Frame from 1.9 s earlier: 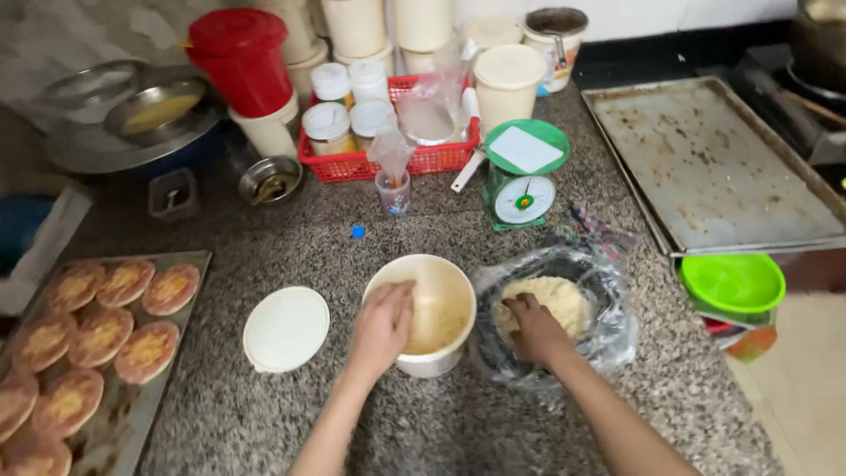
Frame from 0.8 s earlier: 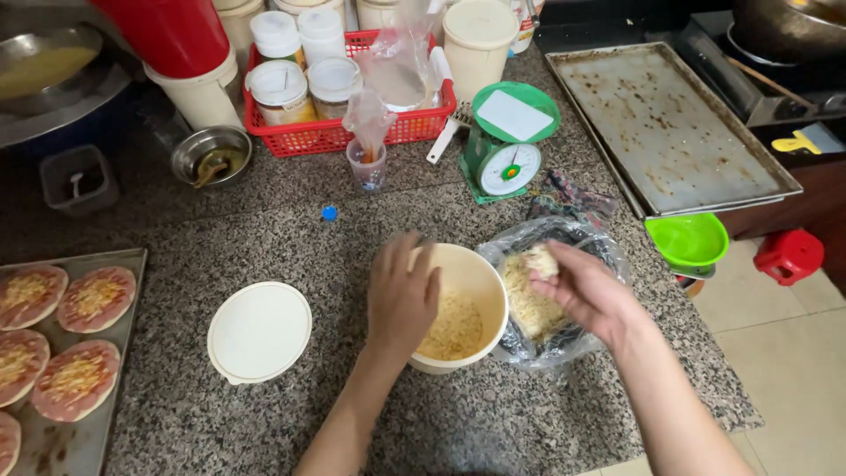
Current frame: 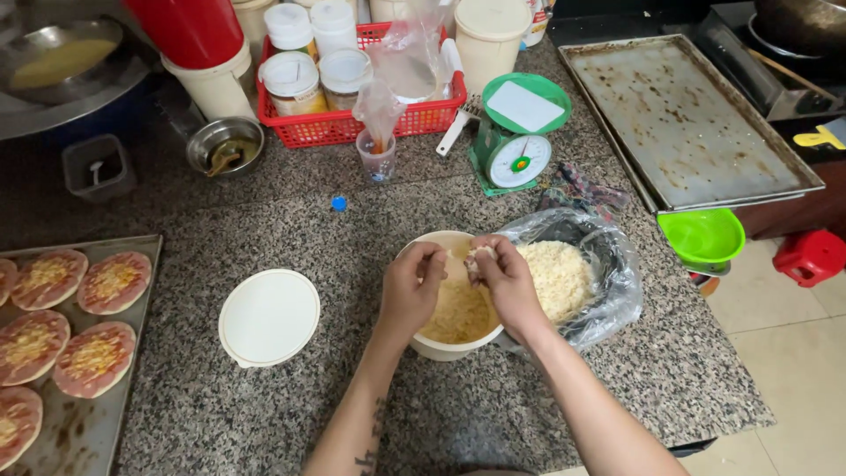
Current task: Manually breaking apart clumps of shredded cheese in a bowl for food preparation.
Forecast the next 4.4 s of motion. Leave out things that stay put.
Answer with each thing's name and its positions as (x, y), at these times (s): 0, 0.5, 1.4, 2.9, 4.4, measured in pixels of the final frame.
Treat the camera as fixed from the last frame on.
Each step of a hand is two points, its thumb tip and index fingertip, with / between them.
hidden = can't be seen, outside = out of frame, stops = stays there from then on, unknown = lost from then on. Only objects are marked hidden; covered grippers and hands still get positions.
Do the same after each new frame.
clump of shredded cheese: (478, 259) (488, 260) (482, 271) (495, 280) (519, 272)
left hand: (439, 257)/(444, 256) (448, 252)/(451, 254) (450, 260)/(452, 263) (486, 271)/(490, 267) (499, 256)/(498, 257)
right hand: (481, 250)/(474, 245) (484, 254)/(475, 252) (483, 260)/(473, 265) (501, 268)/(501, 247) (527, 266)/(517, 244)

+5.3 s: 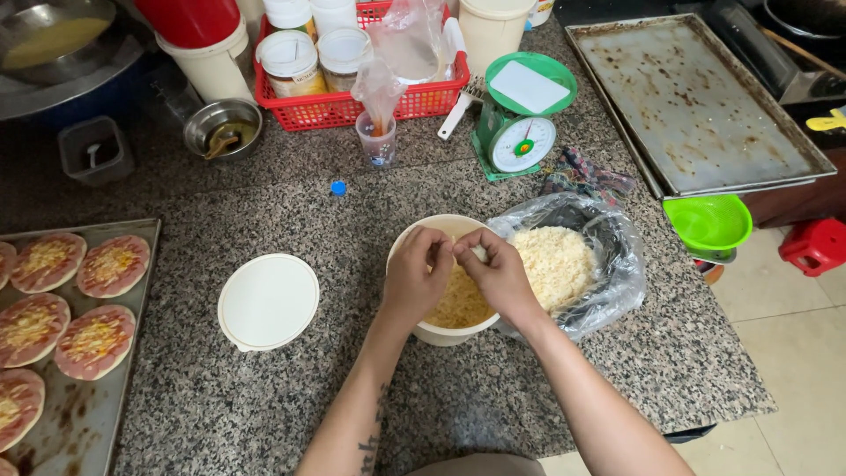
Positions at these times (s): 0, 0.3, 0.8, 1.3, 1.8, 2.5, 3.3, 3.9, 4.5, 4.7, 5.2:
clump of shredded cheese: (475, 251) (489, 244) (485, 241) (492, 241) (490, 243) (508, 239) (506, 236) (507, 234) (516, 236) (522, 233) (530, 234)
left hand: (449, 245)/(447, 249) (432, 229)/(435, 233) (463, 235)/(460, 236) (459, 232)/(455, 235) (478, 237)/(478, 239) (468, 225)/(473, 228) (495, 233)/(490, 230) (494, 225)/(491, 229) (501, 228)/(499, 226) (487, 214)/(490, 220) (496, 215)/(499, 217)
right hand: (459, 249)/(456, 250) (476, 238)/(471, 239) (469, 237)/(466, 239) (473, 244)/(480, 229) (496, 247)/(487, 222) (518, 232)/(509, 233) (505, 228)/(497, 231) (503, 227)/(497, 231) (511, 226)/(505, 233) (521, 223)/(511, 232) (537, 221)/(521, 233)

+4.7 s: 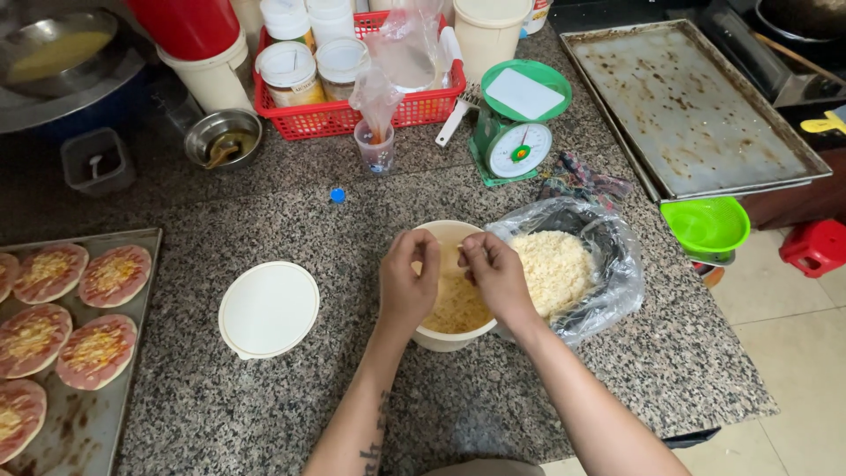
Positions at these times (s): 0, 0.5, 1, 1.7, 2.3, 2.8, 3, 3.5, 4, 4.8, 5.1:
clump of shredded cheese: (472, 254) (480, 253) (485, 252) (494, 246) (504, 240) (505, 240) (514, 239) (517, 238) (527, 234) (536, 231) (540, 227)
left hand: (432, 240)/(436, 246) (441, 239)/(444, 240) (465, 241)/(468, 239) (471, 242)/(472, 245) (472, 227)/(470, 235) (494, 241)/(495, 236) (484, 226)/(485, 229) (485, 219)/(488, 224) (509, 227)/(511, 227) (501, 213)/(503, 218) (514, 216)/(511, 215)
right hand: (467, 241)/(458, 252) (483, 236)/(468, 251) (470, 251)/(467, 248) (480, 244)/(478, 241) (486, 240)/(487, 233) (507, 244)/(502, 211) (516, 239)/(510, 213) (519, 239)/(511, 216) (514, 232)/(509, 230) (528, 226)/(523, 228) (536, 219)/(532, 221)

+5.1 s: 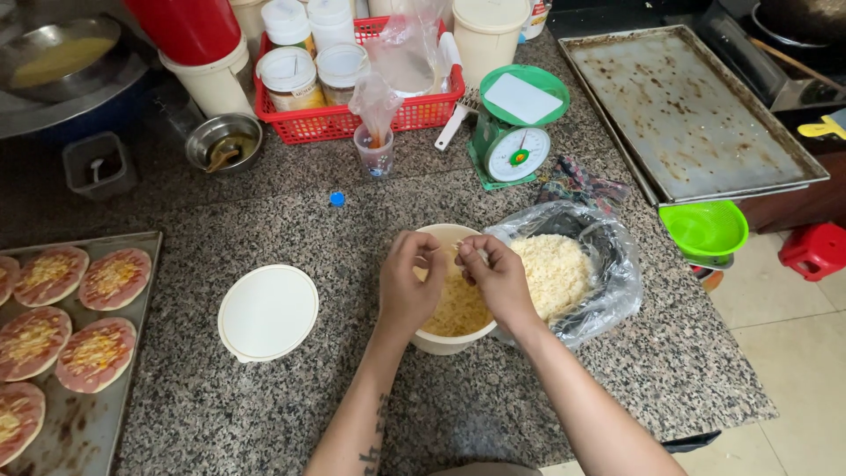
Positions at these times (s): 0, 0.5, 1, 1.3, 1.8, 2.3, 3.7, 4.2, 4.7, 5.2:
clump of shredded cheese: (472, 257) (482, 247) (484, 247) (495, 238) (488, 246) (497, 235) (512, 222) (505, 220) (515, 215) (526, 214)
left hand: (441, 248)/(437, 248) (440, 233)/(443, 240) (466, 239)/(465, 245) (432, 221)/(436, 225) (472, 238)/(473, 226) (477, 224)/(477, 226) (485, 206)/(488, 211) (489, 201)/(493, 208) (489, 199)/(491, 205) (494, 197)/(499, 201)
right hand: (465, 246)/(461, 248) (487, 235)/(479, 240) (474, 243)/(471, 242) (489, 231)/(483, 232) (496, 227)/(490, 207) (486, 231)/(479, 229) (501, 222)/(496, 219) (509, 207)/(501, 210) (507, 212)/(504, 213) (510, 211)/(509, 209)

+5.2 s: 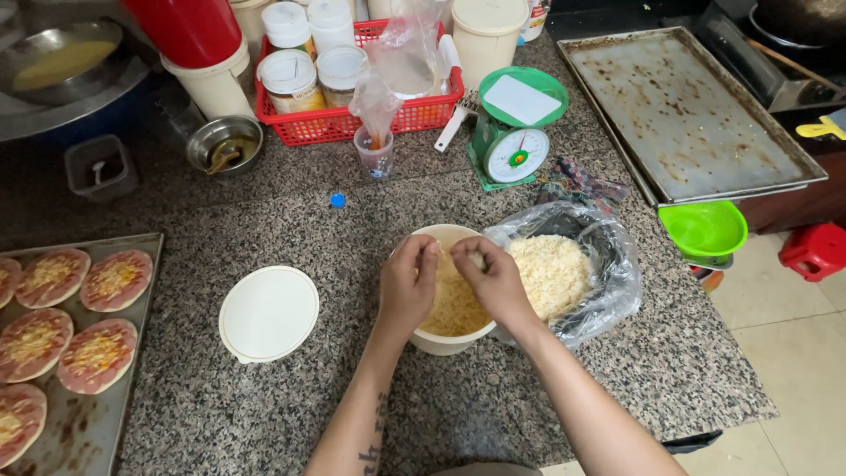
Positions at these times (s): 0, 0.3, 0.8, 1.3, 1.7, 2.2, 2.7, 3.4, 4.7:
clump of shredded cheese: (473, 259) (473, 259) (481, 256) (480, 253) (480, 253) (490, 243) (496, 238) (503, 234) (503, 224)
left hand: (433, 245)/(439, 248) (449, 249)/(448, 254) (456, 246)/(456, 251) (456, 243)/(455, 250) (455, 241)/(457, 246) (454, 232)/(456, 236) (462, 228)/(456, 228) (481, 231)/(482, 228) (483, 220)/(481, 221)
right hand: (454, 258)/(452, 255) (453, 256)/(451, 256) (460, 254)/(460, 250) (463, 252)/(462, 250) (461, 253)/(461, 249) (483, 244)/(476, 241) (487, 232)/(478, 235) (508, 229)/(500, 215) (492, 218)/(490, 219)

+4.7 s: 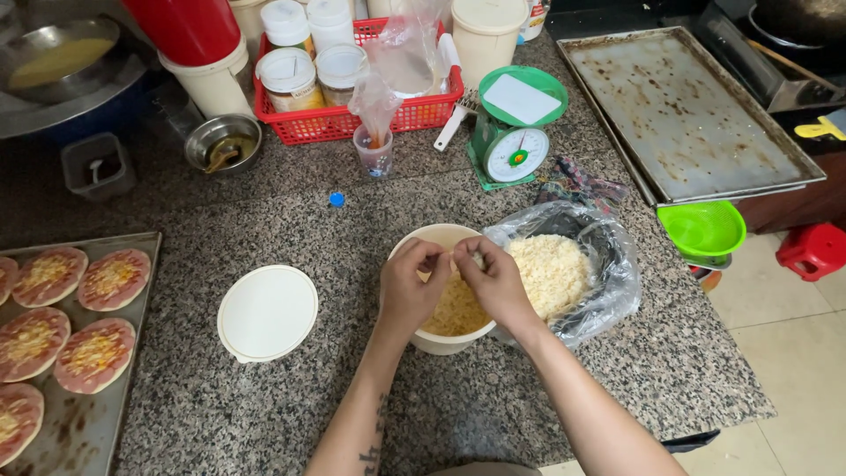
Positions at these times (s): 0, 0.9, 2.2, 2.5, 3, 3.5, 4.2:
clump of shredded cheese: (471, 259) (474, 255) (483, 253) (487, 252) (481, 257) stops
right hand: (458, 254)/(455, 254) (475, 246)/(465, 252) (471, 248)/(467, 251) (481, 241)/(472, 244) (465, 250)/(462, 255) (462, 254)/(460, 257) (470, 246)/(465, 251)

